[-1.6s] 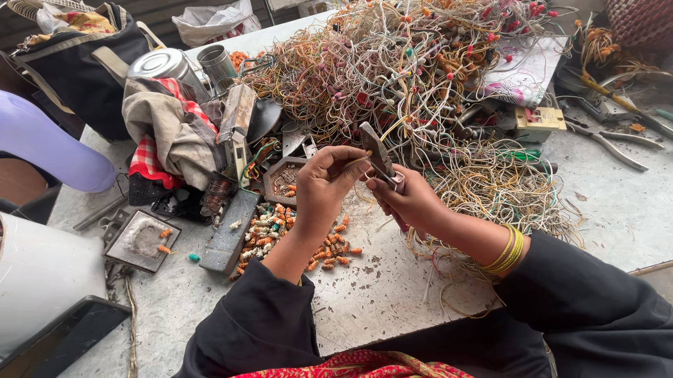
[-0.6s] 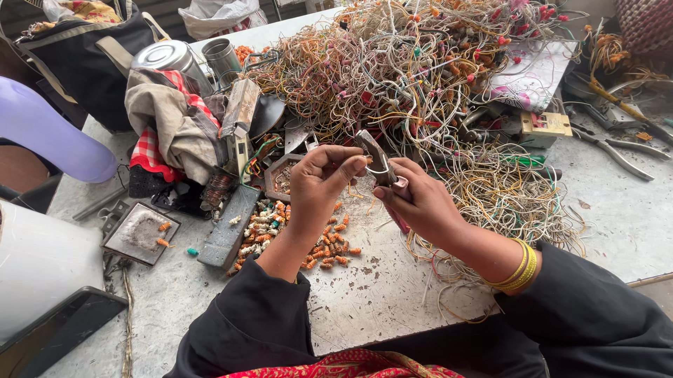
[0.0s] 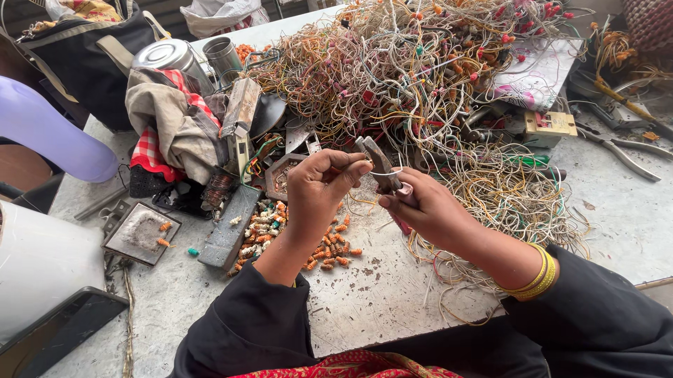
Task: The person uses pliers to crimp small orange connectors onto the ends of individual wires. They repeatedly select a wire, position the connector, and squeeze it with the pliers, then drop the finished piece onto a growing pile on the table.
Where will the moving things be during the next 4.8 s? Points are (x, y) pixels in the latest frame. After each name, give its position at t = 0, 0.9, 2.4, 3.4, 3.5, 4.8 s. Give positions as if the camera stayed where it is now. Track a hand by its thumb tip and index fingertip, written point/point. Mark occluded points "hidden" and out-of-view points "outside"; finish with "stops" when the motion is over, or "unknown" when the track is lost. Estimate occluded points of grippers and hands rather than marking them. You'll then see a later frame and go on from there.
red-handled pliers: (388, 184) (392, 182) (411, 173) (402, 179) (397, 184) (396, 187)
orange connector with short white wire: (372, 168) (375, 175) (389, 187) (333, 137) (328, 132) (384, 161)
left hand: (366, 167)/(361, 160) (368, 172)/(368, 162) (382, 191)/(385, 182) (328, 144)/(322, 144) (321, 140)/(316, 139) (377, 177)/(376, 168)
right hand: (379, 203)/(381, 183) (376, 205)/(378, 193) (390, 191)/(386, 177) (388, 193)/(379, 173) (383, 200)/(377, 178) (383, 203)/(376, 193)

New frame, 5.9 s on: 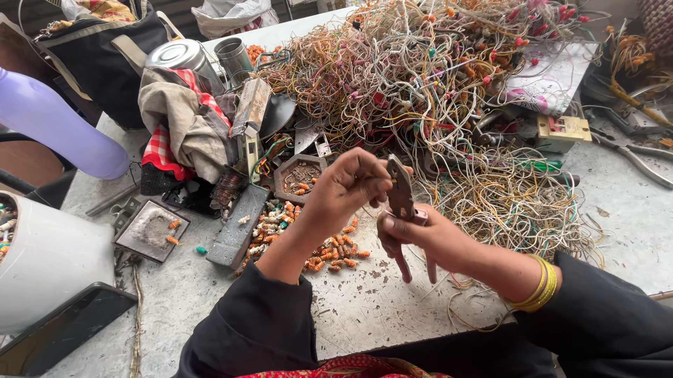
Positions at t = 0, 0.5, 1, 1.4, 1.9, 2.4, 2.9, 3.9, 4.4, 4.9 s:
red-handled pliers: (404, 208) (398, 212) (384, 234) (381, 253) (393, 258) (389, 237) (390, 213) (388, 217) (404, 179) (414, 169)
orange connector with short white wire: (387, 178) (372, 165) hidden hidden hidden hidden hidden hidden hidden hidden
wire with red connector: hidden hidden hidden hidden hidden (434, 104) (427, 117) (431, 106) (419, 102) (388, 95)
left hand: (384, 184)/(380, 176) (362, 160)/(363, 158) (344, 168)/(344, 168) (343, 176)/(338, 169) (431, 121)/(441, 87) (424, 110)/(424, 105) (425, 118)/(419, 108) (423, 112)/(418, 104) (416, 113)/(416, 108) (399, 100)/(394, 95)
right hand: (382, 220)/(386, 235) (386, 220)/(376, 233) (385, 242)/(359, 243) (388, 268)/(354, 262) (403, 277)/(368, 278) (394, 248)/(360, 249) (389, 223)/(361, 221) (388, 227)/(360, 227) (400, 184)/(377, 184) (408, 171)/(387, 169)

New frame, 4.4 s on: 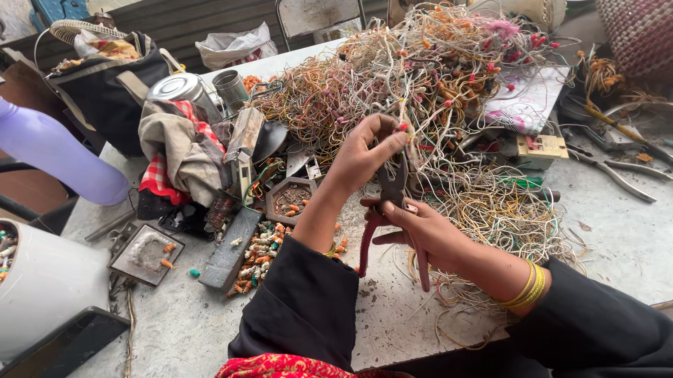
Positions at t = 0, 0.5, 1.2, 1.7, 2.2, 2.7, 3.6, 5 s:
red-handled pliers: (392, 200) (402, 189) (401, 188) (407, 185) (414, 181) (411, 182) (420, 179) (411, 170)
wire with red connector: (404, 127) (375, 122) (385, 125) (400, 143) (412, 148) (410, 143) (411, 147) (400, 139)
left hand: (401, 137)/(401, 132) (384, 126)/(381, 121) (377, 130)/(378, 121) (395, 152)/(392, 140) (408, 157)/(406, 147) (404, 151)/(402, 142) (407, 155)/(406, 145) (397, 147)/(392, 135)
right hand: (388, 204)/(367, 204) (396, 192)/(377, 190) (395, 192)/(379, 189) (400, 189)/(387, 176) (405, 181)/(392, 182) (405, 185)/(393, 178) (404, 180)/(405, 188) (398, 179)/(398, 201)

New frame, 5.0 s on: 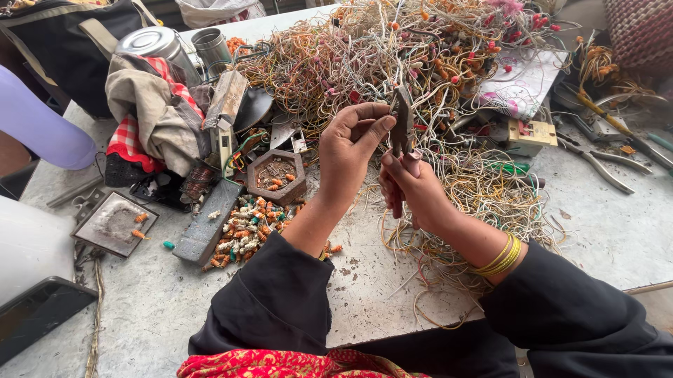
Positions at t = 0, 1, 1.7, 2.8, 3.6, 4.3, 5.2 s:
red-handled pliers: (402, 149) (395, 152) (396, 155) (387, 164) (390, 163) (386, 169) (401, 205)
wire with red connector: (393, 113) (390, 115) (387, 118) (382, 123) (380, 135) (298, 150) hidden
left hand: (389, 122)/(385, 110) (383, 121)/(380, 113) (381, 121)/(380, 114) (379, 129)/(377, 120) (376, 138)/(371, 131) (292, 153)/(288, 145) (365, 120)/(368, 110)
right hand: (388, 157)/(386, 180) (385, 176)/(388, 152) (390, 165)/(388, 165) (378, 180)/(372, 167) (375, 177)/(368, 162) (381, 179)/(364, 181) (388, 230)/(369, 196)

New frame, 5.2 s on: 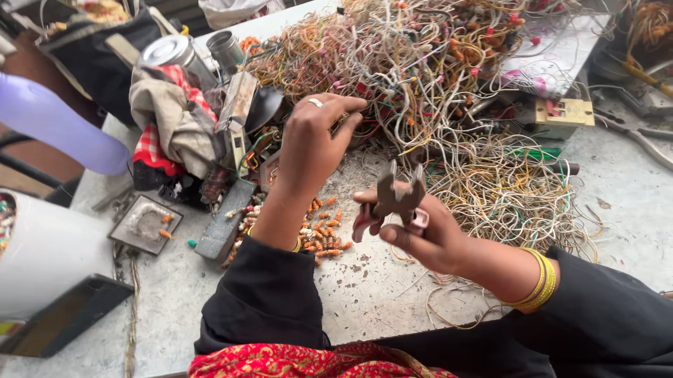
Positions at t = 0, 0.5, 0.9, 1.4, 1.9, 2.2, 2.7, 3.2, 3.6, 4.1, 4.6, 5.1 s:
red-handled pliers: (395, 206) (393, 190) (368, 191) (356, 214) (363, 207) (360, 204) (364, 207) (374, 205) (359, 210) (362, 204) (375, 198) (378, 196)
white wire with pale connector: hidden (404, 71) (338, 113) (328, 160) (344, 173) (343, 177) (341, 182) (285, 202) (294, 204) (307, 207) stops
left hand: (358, 115)/(360, 104) (409, 75)/(407, 67) (334, 116)/(331, 112) (314, 164)/(313, 160) (341, 187)/(335, 180) (336, 186)/(334, 181) (335, 185)/(333, 180) (273, 184)/(268, 186) (299, 201)/(296, 183) (503, 295)/(526, 265) (493, 290)/(504, 273) (509, 311)/(521, 265)
right hand: (382, 233)/(361, 197) (390, 219)/(365, 191) (371, 206)/(349, 197) (358, 228)/(347, 228) (362, 218)/(347, 214) (362, 221)/(343, 210) (362, 220)/(351, 220) (366, 221)/(353, 210) (351, 227)/(349, 222) (357, 226)/(351, 212) (369, 213)/(357, 205) (368, 215)/(362, 207)

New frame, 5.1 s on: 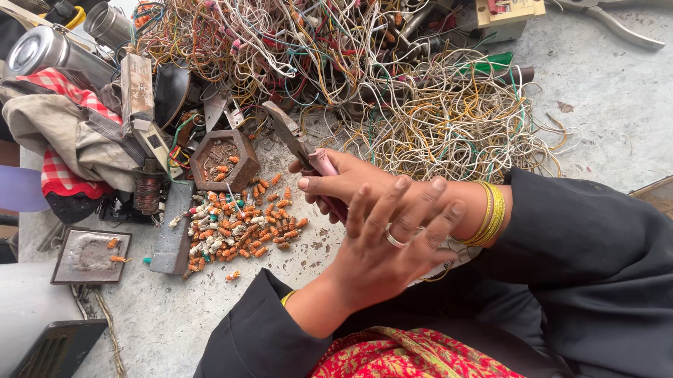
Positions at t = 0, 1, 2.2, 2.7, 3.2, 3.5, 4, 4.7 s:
red-handled pliers: (310, 160) (310, 162) (305, 158) (303, 158) (301, 153) (303, 146) stops
cream wire with pink connector: hidden hidden outside (234, 102) (249, 121) (252, 131) (250, 137) (212, 114)
left hand: (456, 250)/(455, 204) (529, 299)/(537, 230) outside (239, 108)/(240, 88) (248, 131)/(239, 118) (252, 142)/(244, 127) (250, 142)/(244, 128) (208, 123)/(205, 107)
right hand: (300, 184)/(299, 175) (300, 176)/(299, 168) (294, 173)/(305, 174) (299, 171)/(295, 170) (302, 170)/(299, 163) (304, 164)/(298, 157) (298, 166)/(291, 146) (293, 163)/(281, 147)

